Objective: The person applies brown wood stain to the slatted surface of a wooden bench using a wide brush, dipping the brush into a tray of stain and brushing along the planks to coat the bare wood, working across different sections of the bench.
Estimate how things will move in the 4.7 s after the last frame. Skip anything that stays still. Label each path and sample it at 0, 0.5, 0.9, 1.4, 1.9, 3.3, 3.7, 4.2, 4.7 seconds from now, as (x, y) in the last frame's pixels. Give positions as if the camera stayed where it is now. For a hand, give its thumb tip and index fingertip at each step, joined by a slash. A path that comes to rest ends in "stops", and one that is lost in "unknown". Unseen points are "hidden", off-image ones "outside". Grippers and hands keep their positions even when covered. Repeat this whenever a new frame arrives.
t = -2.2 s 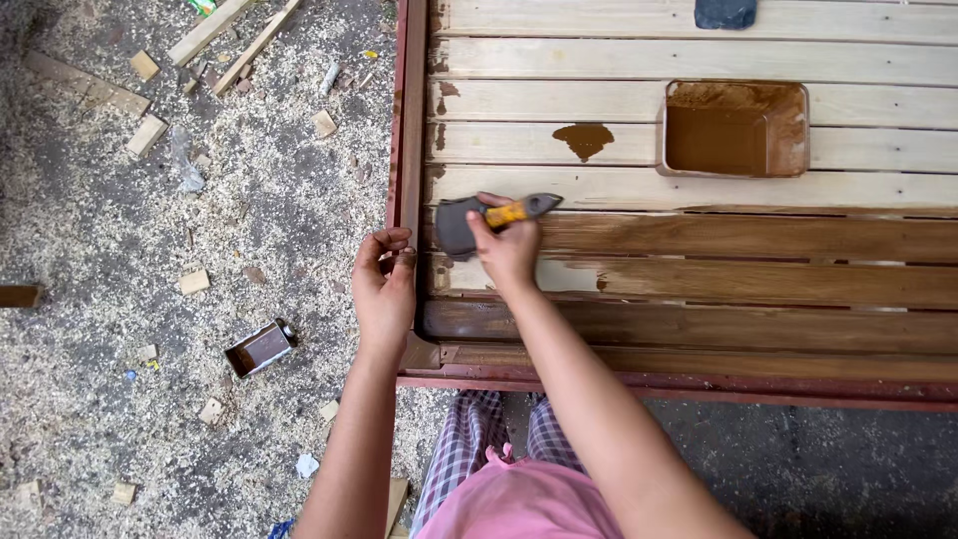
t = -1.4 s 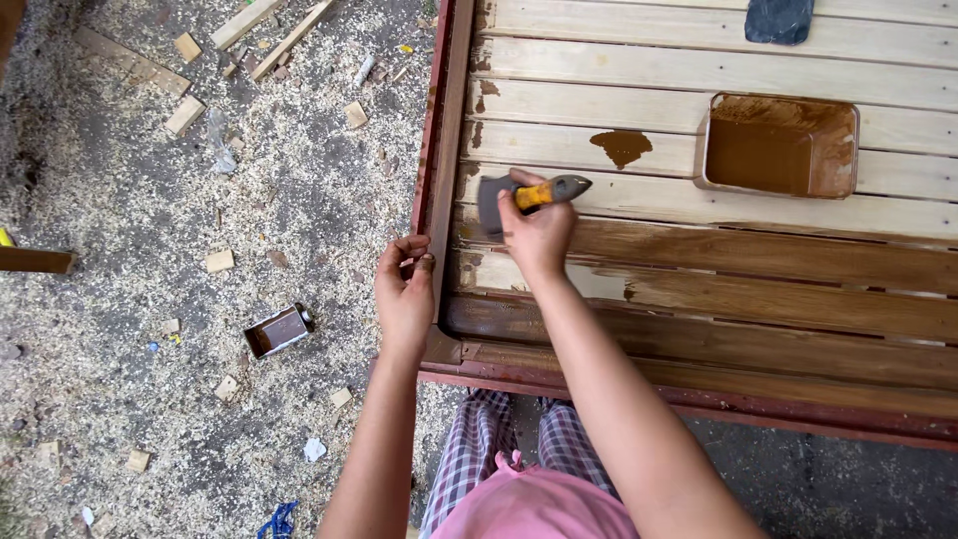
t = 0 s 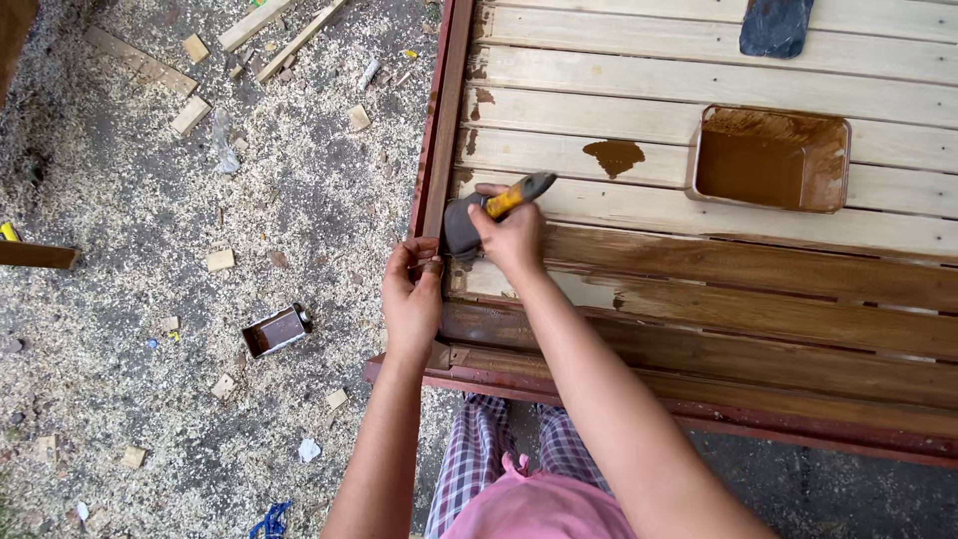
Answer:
wide brush with yellow and grey handle: (494, 208) (790, 264) (924, 135) (834, 188) (592, 277) (715, 257) (766, 306) (582, 282) (787, 312)
left hand: (435, 257)/(436, 244) (495, 246)/(495, 231) (577, 236)/(581, 219) (503, 232)/(503, 215) (418, 265)/(419, 249) (480, 256)/(480, 240) (454, 270)/(456, 253) (472, 270)/(473, 255) (529, 274)/(532, 259)
right hand: (479, 205)/(488, 191) (763, 252)/(789, 237) (872, 126)/(904, 100) (795, 179)/(827, 159) (567, 271)/(580, 252) (696, 249)/(712, 228) (745, 293)/(771, 280) (565, 285)/(575, 265) (754, 308)/(777, 290)

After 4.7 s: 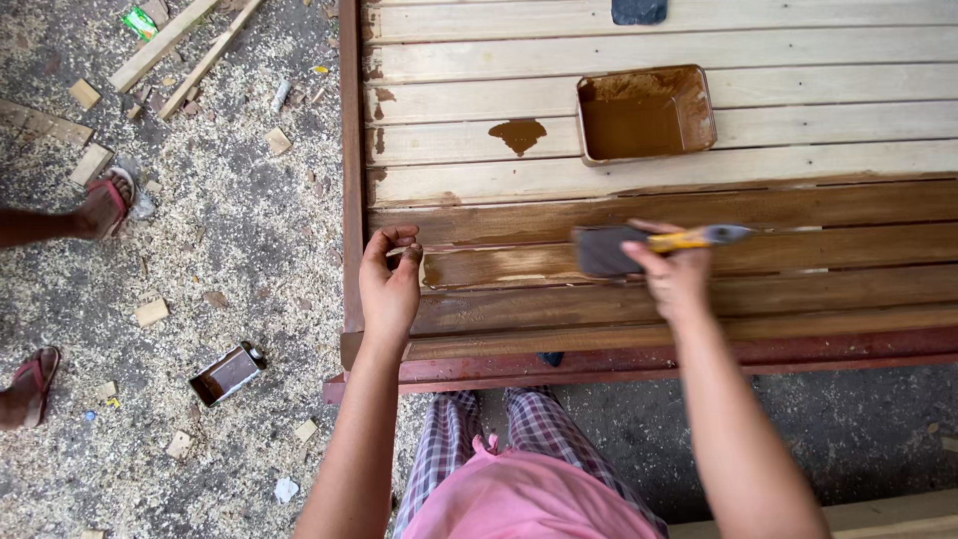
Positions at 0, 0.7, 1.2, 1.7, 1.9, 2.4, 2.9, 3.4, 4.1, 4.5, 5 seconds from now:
wide brush with yellow and grey handle: (651, 244) (540, 279) (447, 251) (419, 260) (448, 249) (501, 228) (379, 220) (360, 241) (487, 201) (528, 223) (650, 228)
left hand: (416, 249)/(417, 235) (419, 242)/(419, 228) (337, 259)/(334, 242) (317, 259)/(315, 244) (324, 251)/(322, 236) (325, 263)/(325, 249) (305, 291)/(301, 276) (317, 299)/(311, 285) (388, 278)/(382, 264) (433, 271)/(429, 257) (497, 269)/(496, 253)
right hand: (624, 246)/(641, 227) (533, 299)/(524, 284) (427, 255)/(431, 238) (405, 257)/(411, 238) (421, 251)/(431, 232) (473, 233)/(481, 215) (372, 251)/(363, 233) (358, 259)/(344, 247) (515, 233)/(515, 226) (522, 243)/(513, 224) (665, 250)/(662, 240)

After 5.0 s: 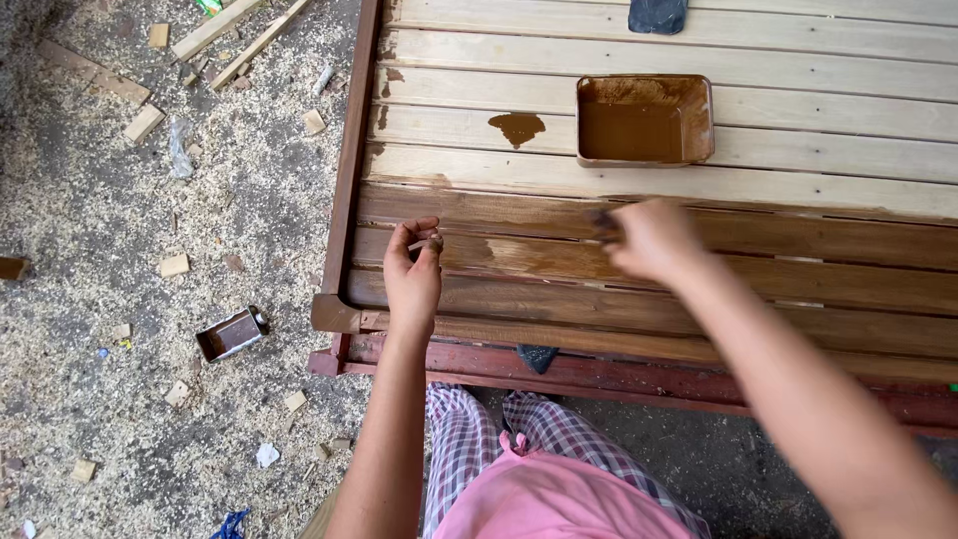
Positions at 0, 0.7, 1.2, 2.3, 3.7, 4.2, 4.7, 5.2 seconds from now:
wide brush with yellow and grey handle: (606, 226) (434, 245) (385, 264) (503, 253) (371, 217) (646, 260) (602, 291) (386, 267)
left hand: (434, 240)/(435, 223) (357, 247)/(355, 233) (320, 270)/(316, 256) (387, 263)/(384, 249) (325, 251)/(324, 238) (397, 230)/(400, 213) (385, 237)/(388, 217) (291, 231)/(291, 216)
right hand: (618, 250)/(618, 240) (427, 264)/(420, 245) (357, 266)/(372, 249) (505, 254)/(504, 242) (357, 212)/(368, 201) (626, 248)/(643, 243) (585, 321)/(590, 290) (358, 273)/(368, 256)

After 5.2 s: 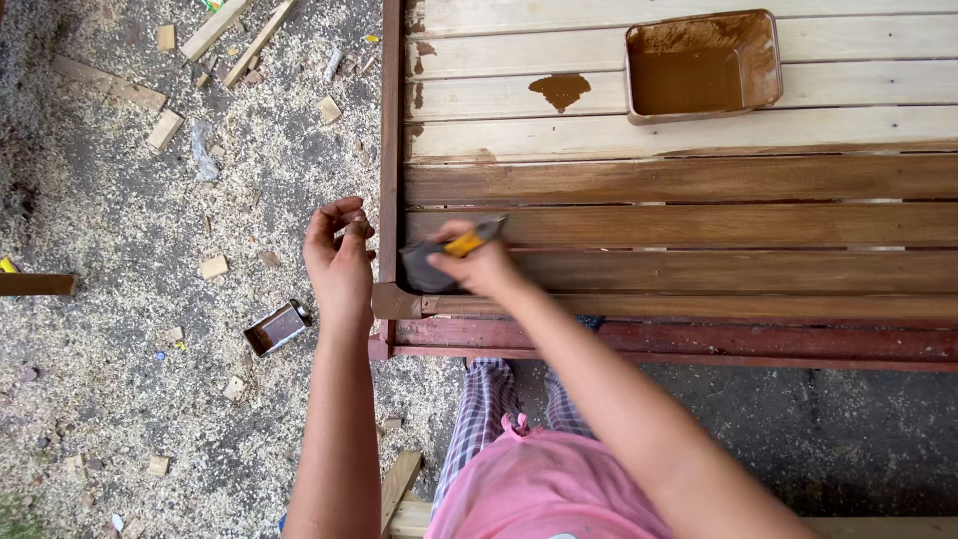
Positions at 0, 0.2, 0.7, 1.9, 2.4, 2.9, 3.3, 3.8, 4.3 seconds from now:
wide brush with yellow and grey handle: (451, 252) (560, 249) (888, 230) (564, 148) (895, 155) (620, 127) (651, 112) (810, 1) (758, 21)
left hand: (361, 225)/(360, 209) (414, 208)/(414, 194) (516, 223)/(518, 208) (456, 171)/(458, 153) (517, 156)/(518, 141) (496, 153)/(496, 136) (519, 145)/(518, 129) (640, 136)/(642, 109) (635, 132)/(618, 103)
right hand: (424, 260)/(431, 242) (542, 263)/(545, 245) (859, 260)/(848, 238) (541, 145)/(552, 137) (863, 140)/(896, 127) (616, 142)/(602, 131) (629, 129)/(621, 106) (773, 26)/outside (715, 46)/(717, 10)

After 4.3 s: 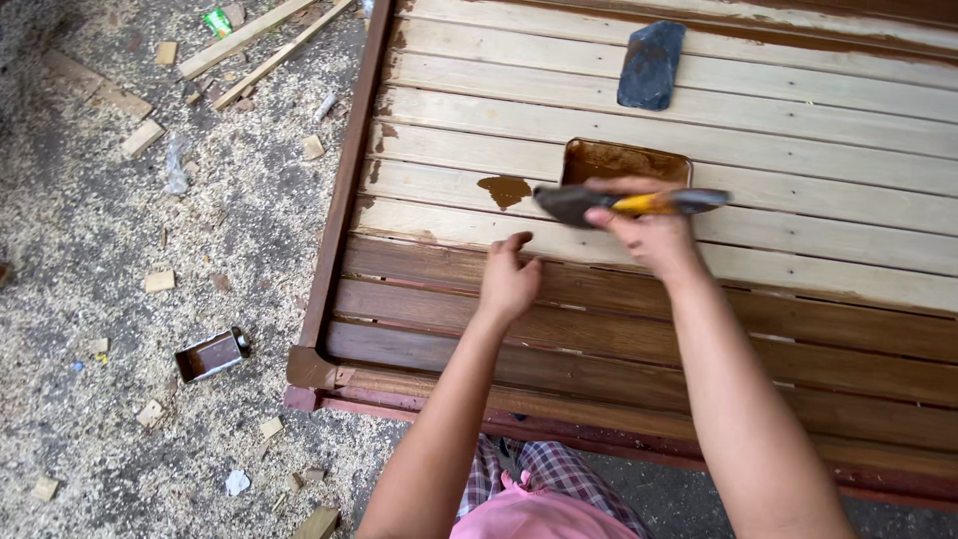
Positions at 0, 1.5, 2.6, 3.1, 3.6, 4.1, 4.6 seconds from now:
wide brush with yellow and grey handle: (623, 204) (352, 188) (521, 235) (618, 266) (422, 238) (744, 286) outside
left hand: (534, 263)/(525, 233) (308, 284)/(301, 266) (357, 261)/(354, 241) (420, 263)/(421, 241) (347, 276)/(348, 251) (608, 284)/(610, 262) (793, 327)/(791, 306)
right hand: (589, 215)/(592, 187) (328, 197)/(338, 188) (500, 234)/(512, 226) (614, 285)/(616, 267) (408, 257)/(398, 236) (729, 300)/(724, 279) outside

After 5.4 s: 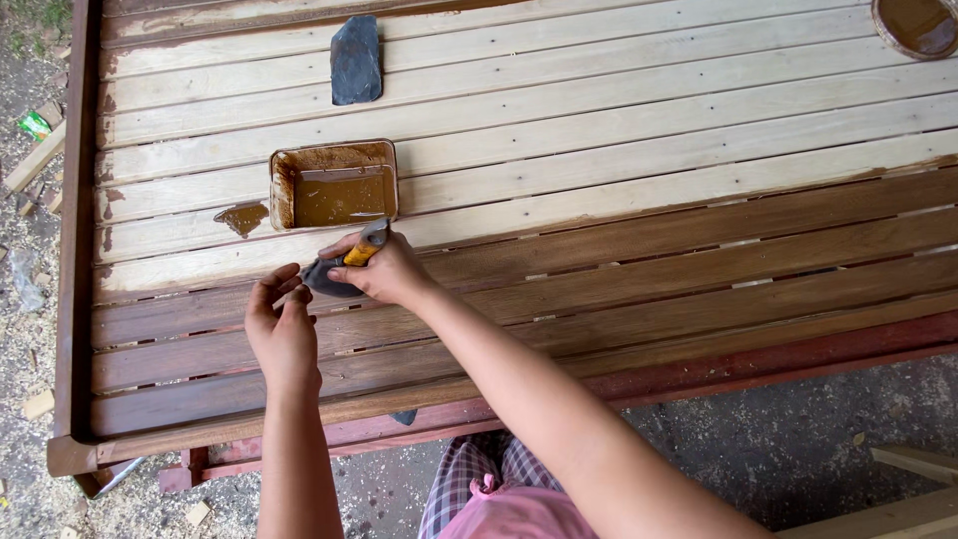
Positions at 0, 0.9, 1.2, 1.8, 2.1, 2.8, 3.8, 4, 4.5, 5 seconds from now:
wide brush with yellow and grey handle: (347, 260) (868, 208) (950, 190) (501, 302) (517, 214) (487, 182) (853, 237) outside outside outside
rectangular tray of brown stain: (334, 184) (334, 184) (334, 184) (334, 184) (334, 184) (351, 178) (694, 195) (803, 217) outside outside
left hand: (301, 292)/(299, 267) (628, 238)/(628, 220) (636, 250)/(633, 232) (455, 259)/(457, 236) (390, 244)/(367, 233) (274, 202)/(273, 194) (663, 210)/(657, 220) (790, 230)/(779, 243) outside outside
right hand: (329, 274)/(326, 256) (842, 209)/(856, 195) (931, 197)/(938, 186) (502, 314)/(497, 295) (492, 213)/(498, 199) (466, 174)/(475, 160) (843, 221)/(855, 211) outside outside outside

